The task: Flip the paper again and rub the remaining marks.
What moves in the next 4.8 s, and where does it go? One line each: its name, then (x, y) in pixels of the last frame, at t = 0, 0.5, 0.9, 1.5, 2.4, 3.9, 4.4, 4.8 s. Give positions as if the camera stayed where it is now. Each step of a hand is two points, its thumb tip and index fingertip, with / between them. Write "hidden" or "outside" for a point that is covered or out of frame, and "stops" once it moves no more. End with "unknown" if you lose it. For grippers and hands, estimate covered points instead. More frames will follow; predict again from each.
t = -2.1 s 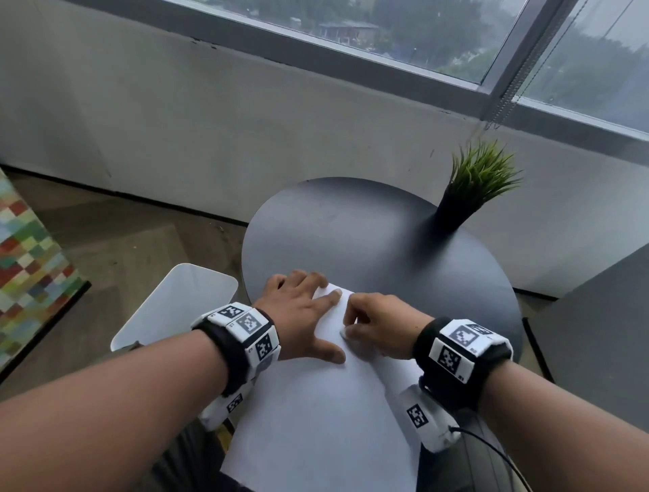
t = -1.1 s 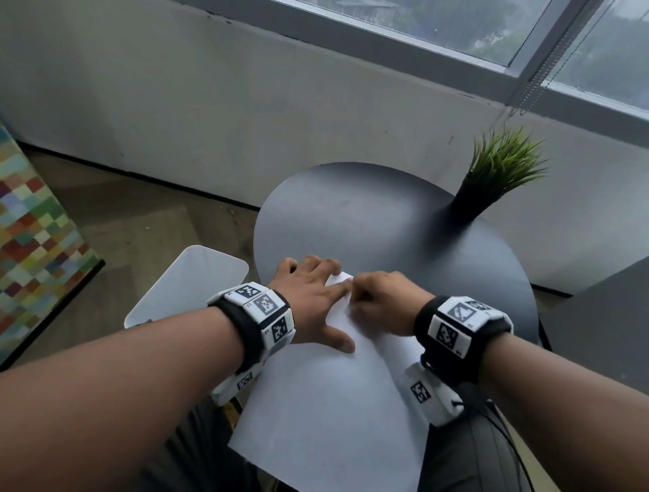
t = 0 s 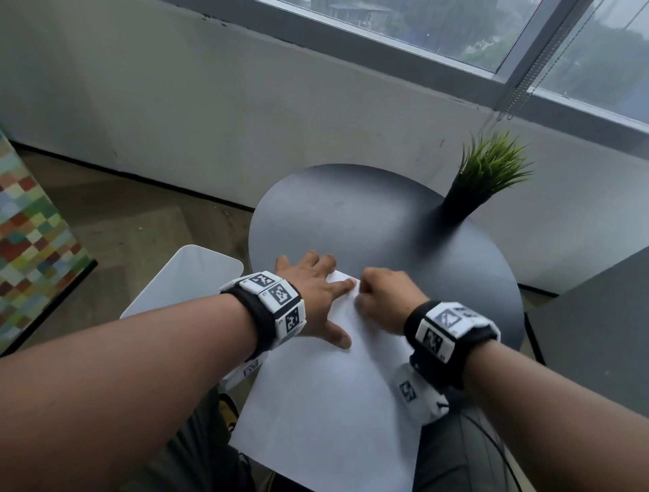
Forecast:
white paper sheet: (335, 378) (343, 376) (388, 368) (385, 367) (387, 372) (388, 374) stops
small white eraser: hidden hidden (382, 301) (354, 297) (356, 296) hidden hidden hidden
left hand: (352, 342)/(354, 282) (355, 341)/(352, 277) (353, 337)/(341, 280) (341, 340)/(342, 272) (341, 344)/(346, 273) (340, 346)/(343, 272) stops
right hand: (365, 294)/(364, 297) (381, 300)/(385, 301) (384, 296)/(392, 295) (356, 292)/(363, 288) (361, 287)/(365, 287) (359, 279)/(367, 282) (346, 306)/(343, 306) (354, 300)/(360, 298)

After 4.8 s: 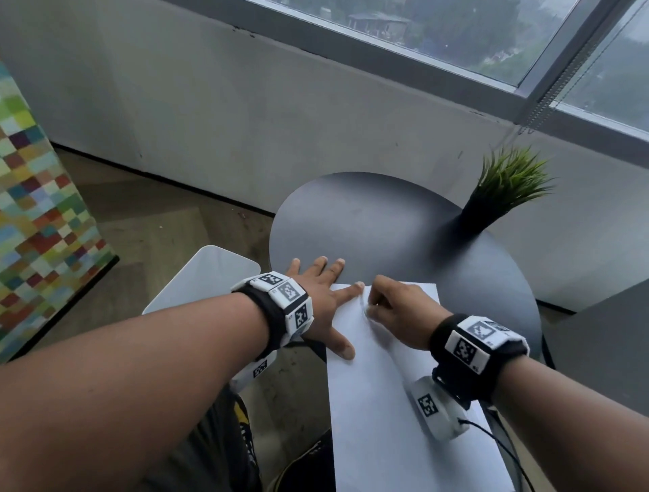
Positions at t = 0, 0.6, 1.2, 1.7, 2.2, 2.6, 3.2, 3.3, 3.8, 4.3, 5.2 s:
white paper sheet: (400, 385) (399, 389) (397, 388) (394, 386) (394, 372) (396, 372) (397, 374) (397, 374) (398, 369) (393, 368) (387, 374)
small white eraser: hidden hidden (377, 307) hidden hidden hidden hidden hidden (385, 315) (402, 313) (398, 317)
left hand: (354, 355)/(362, 278) (353, 355)/(363, 280) (352, 342)/(348, 276) (348, 348)/(349, 275) (350, 350)/(350, 279) (350, 356)/(349, 279) (350, 360)/(361, 287) (349, 362)/(362, 289) (349, 356)/(359, 281) (342, 358)/(367, 288) (351, 361)/(376, 286)
right hand: (371, 307)/(377, 306) (362, 322)/(362, 321) (377, 303)/(382, 302) (339, 328)/(337, 320) (344, 313)/(337, 307) (351, 325)/(349, 321) (376, 303)/(379, 300) (355, 333)/(352, 326) (389, 316)/(393, 316) (402, 310)/(413, 312) (372, 356)/(373, 352)

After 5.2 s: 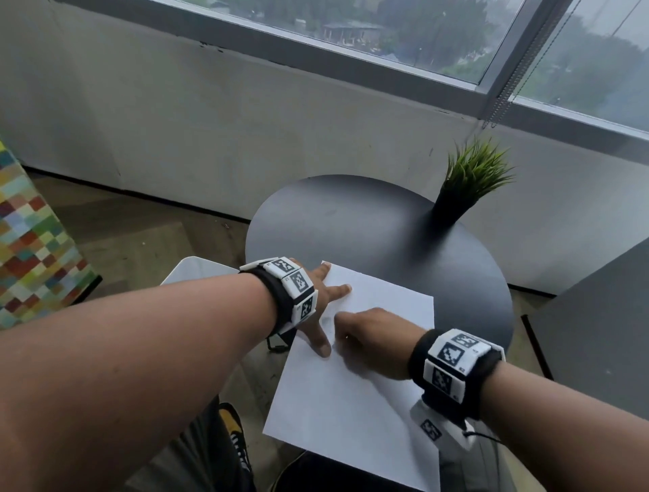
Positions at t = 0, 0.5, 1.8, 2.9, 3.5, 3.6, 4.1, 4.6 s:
white paper sheet: (365, 365) (371, 344) (373, 334) (362, 347) (359, 340) (359, 339) (359, 334) (363, 319)
left hand: (329, 356)/(351, 282) (339, 342)/(348, 279) (329, 360)/(356, 289) (333, 363)/(352, 290) (333, 356)/(351, 283) (330, 356)/(350, 283) (333, 368)/(363, 293) (348, 358)/(363, 284)
right hand: (348, 348)/(348, 345) (373, 312)/(381, 311) (370, 309)/(376, 309) (357, 343)/(361, 340) (376, 329)/(383, 326) (370, 340)/(376, 339) (356, 343)/(357, 340) (378, 321)/(388, 320)

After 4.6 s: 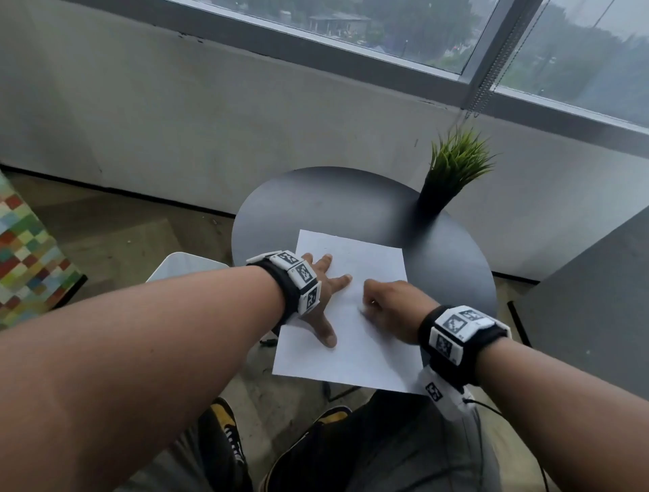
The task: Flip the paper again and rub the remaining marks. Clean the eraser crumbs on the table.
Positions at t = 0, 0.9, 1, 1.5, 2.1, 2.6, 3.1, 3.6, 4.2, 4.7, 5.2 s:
white paper sheet: (350, 307) (353, 300) (354, 298) (356, 291) (357, 292) (360, 293) (358, 293) (332, 314) (332, 300) (346, 225) (382, 186)
small white eraser: (362, 308) (359, 307) (358, 307) (357, 306) (356, 311) hidden hidden hidden hidden (440, 302) (440, 302)
left hand: (335, 346)/(350, 273) (334, 350)/(348, 277) (337, 348)/(349, 277) (330, 355)/(336, 277) (330, 358)/(346, 284) (328, 358)/(348, 285) (323, 359)/(346, 288) (290, 314)/(271, 274) (288, 276)/(285, 282) (281, 244)/(293, 241) (341, 233)/(346, 196)
right hand: (364, 308)/(374, 307) (366, 302)/(373, 298) (369, 299)/(376, 294) (358, 304)/(365, 297) (357, 309)/(363, 305) (344, 350)/(347, 342) (385, 323)/(394, 318) (411, 314)/(415, 309) (384, 308)/(396, 282) (421, 228)/(418, 233) (421, 224)/(425, 221)

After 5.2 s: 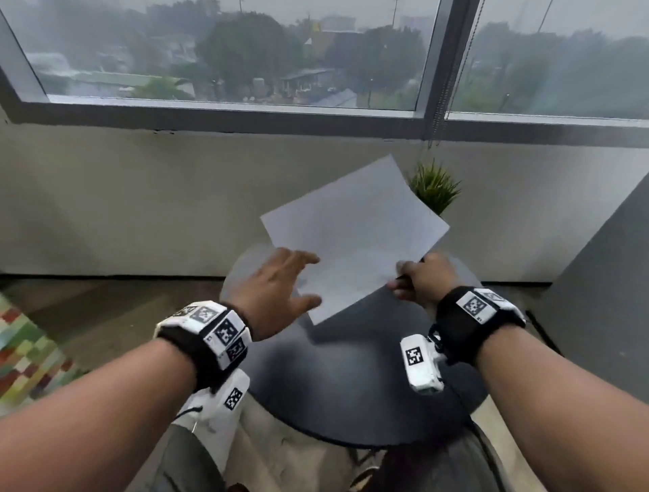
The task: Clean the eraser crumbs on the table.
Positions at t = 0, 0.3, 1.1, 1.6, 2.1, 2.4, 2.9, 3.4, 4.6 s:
white paper sheet: (355, 235) (360, 263) (351, 256) (339, 251) stops
small white eraser: (439, 342) (439, 342) (398, 282) (373, 261) stops
white plastic waste bin: (213, 431) (213, 431) (213, 431) (213, 431) (213, 431) (213, 431) (213, 431) (213, 431) (252, 440)
left hand: (319, 295)/(318, 257) (329, 314)/(327, 279) (318, 296)/(322, 276) (307, 293)/(279, 266) (341, 348)/(322, 303) (342, 342)/(327, 342) (309, 343)/(280, 309) (296, 400)/(294, 351) (210, 474)/(204, 457)
right hand: (399, 267)/(402, 264) (398, 288)/(399, 286) (396, 272)/(389, 270) (364, 313)/(362, 286) (356, 323)/(364, 303) (392, 322)/(389, 301) (398, 352)/(418, 320) (363, 374)/(382, 340) (264, 450)/(290, 371)

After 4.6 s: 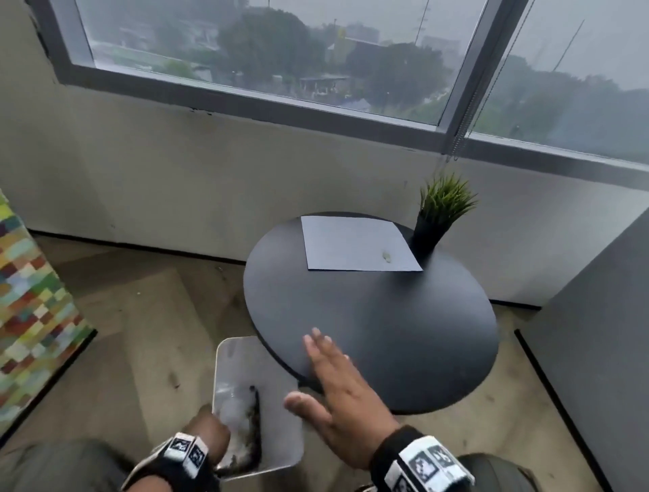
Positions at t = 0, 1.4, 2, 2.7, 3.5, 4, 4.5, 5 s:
white plastic waste bin: (256, 406) (255, 404) (253, 403) (269, 407) (254, 403) (241, 406) (237, 392) (197, 372)
left hand: (218, 428)/(211, 414) (226, 415)/(241, 392) (215, 409)/(230, 377) (221, 406)/(233, 377) (228, 406)/(237, 368) (218, 402)/(228, 358) (206, 400)/(232, 382) (151, 372)/(153, 373)
right hand: (294, 392)/(315, 334) (242, 430)/(251, 374) (249, 346)/(280, 318) (251, 378)/(257, 326) (237, 416)/(227, 355) (196, 390)/(208, 338) (229, 421)/(243, 380) (411, 354)/(404, 344)

